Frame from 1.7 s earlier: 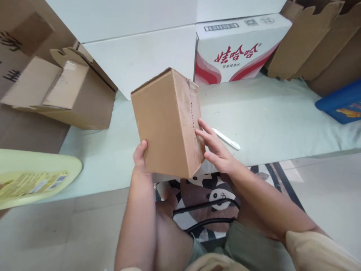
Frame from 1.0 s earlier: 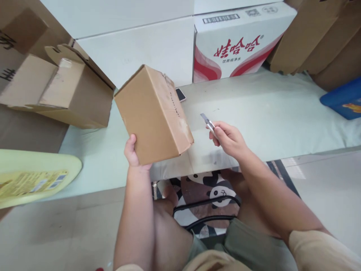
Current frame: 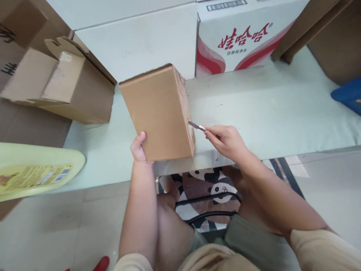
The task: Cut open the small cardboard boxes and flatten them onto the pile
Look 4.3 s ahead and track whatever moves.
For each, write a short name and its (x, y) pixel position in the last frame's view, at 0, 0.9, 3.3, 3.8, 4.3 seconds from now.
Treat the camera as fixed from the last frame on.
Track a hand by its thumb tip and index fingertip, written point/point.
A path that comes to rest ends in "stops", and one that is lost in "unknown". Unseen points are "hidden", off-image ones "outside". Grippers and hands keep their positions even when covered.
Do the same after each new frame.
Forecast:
small brown cardboard box: (158, 113) (149, 107) (186, 108) (189, 107) (192, 110)
slim white utility knife: (202, 129) (218, 116) (240, 136) stops
left hand: (142, 131)/(147, 126) (128, 126)/(141, 119) (163, 138)/(163, 131) (169, 138)/(165, 134) (169, 141)/(164, 129)
right hand: (205, 133)/(198, 135) (219, 124)/(214, 124) (207, 132)/(215, 114) (203, 136)/(207, 117) (207, 136)/(209, 118)

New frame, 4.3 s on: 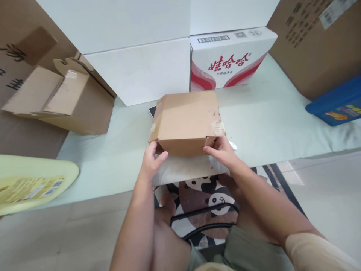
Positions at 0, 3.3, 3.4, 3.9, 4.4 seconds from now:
small brown cardboard box: (187, 122) (169, 134) (171, 136) (318, 82) (281, 50)
left hand: (166, 151)/(162, 139) (132, 135)/(139, 134) (132, 133)/(139, 132) (126, 142)/(130, 140) (129, 141)/(134, 138)
right hand: (202, 145)/(204, 129) (229, 131)/(217, 133) (218, 139)/(214, 138) (323, 132)/(328, 134) (280, 73)/(285, 68)

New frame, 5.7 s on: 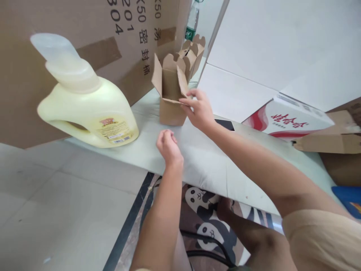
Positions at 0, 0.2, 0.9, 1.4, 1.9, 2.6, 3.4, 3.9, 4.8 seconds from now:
small brown cardboard box: (172, 92) (197, 123) (239, 162) (232, 166) (232, 144) (225, 132) (223, 130) (223, 132) (224, 138)
slim white utility knife: (266, 172) (266, 172) (266, 172) (266, 172) (266, 172) (263, 169) (259, 164) (256, 168) (255, 175)
left hand: (170, 132)/(172, 137) (158, 133)/(163, 135) (219, 135)/(214, 137) (212, 142)/(220, 140) (200, 130)/(203, 134) (207, 133)/(214, 134) (209, 134)/(213, 134) (208, 134)/(212, 134) (214, 137)/(215, 135)
right hand: (183, 105)/(178, 103) (231, 148)/(221, 143) (261, 170)/(287, 156) (278, 183)/(260, 167) (271, 179)/(272, 154) (262, 166)/(260, 155) (260, 169)/(248, 163) (259, 172)/(244, 162) (259, 178)/(241, 172)

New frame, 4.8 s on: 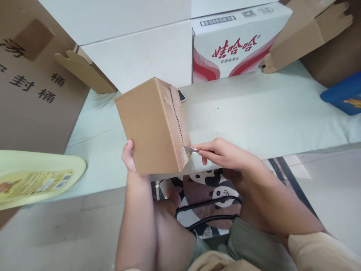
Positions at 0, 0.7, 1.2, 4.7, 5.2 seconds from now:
small brown cardboard box: (153, 126) (149, 122) hidden (181, 126) (176, 145)
slim white utility knife: (195, 151) (195, 149) (209, 132) hidden hidden
left hand: (129, 138)/(141, 130) (124, 137)/(134, 128) unknown
right hand: (198, 152)/(186, 152) (199, 153)/(192, 159) (210, 136)/(206, 129) (224, 122)/(221, 119) (221, 123)/(219, 121)

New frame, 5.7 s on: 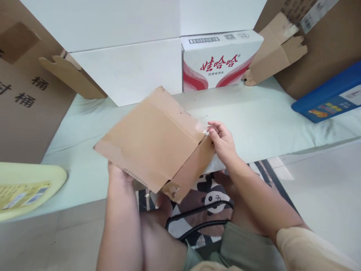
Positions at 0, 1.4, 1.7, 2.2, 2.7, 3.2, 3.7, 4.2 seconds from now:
small brown cardboard box: (158, 145) (283, 44) (271, 58) stops
small brown cardboard box: (76, 77) (76, 77) (76, 77) (76, 77) (72, 76) (98, 132) (145, 159) (150, 152)
left hand: (119, 142)/(125, 143) (113, 145)/(119, 139) (107, 146)/(113, 141) (91, 156)/(95, 151) (80, 158)/(83, 154) (63, 169)/(67, 169) (102, 149)/(108, 134) (80, 161)/(103, 153)
right hand: (209, 127)/(208, 124) (280, 74)/(292, 71) (237, 93)/(241, 88) (115, 114)/(109, 111) (67, 85)/(72, 82) (131, 131)/(126, 124) (198, 165)/(193, 175) (195, 160)/(189, 160)

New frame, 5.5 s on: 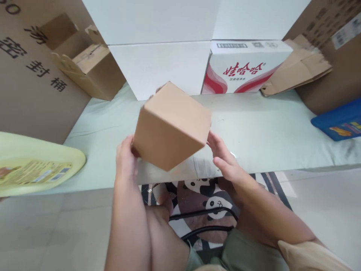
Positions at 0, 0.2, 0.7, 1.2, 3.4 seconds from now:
small brown cardboard box: (171, 126) (185, 137) (183, 141) (174, 137) (185, 123)
slim white utility knife: (233, 156) (233, 156) (226, 138) (222, 127) (226, 140)
right hand: (211, 160)/(204, 133) (208, 164)/(202, 136) (219, 143)/(214, 132) (222, 134)/(219, 138) (203, 157)/(199, 132)

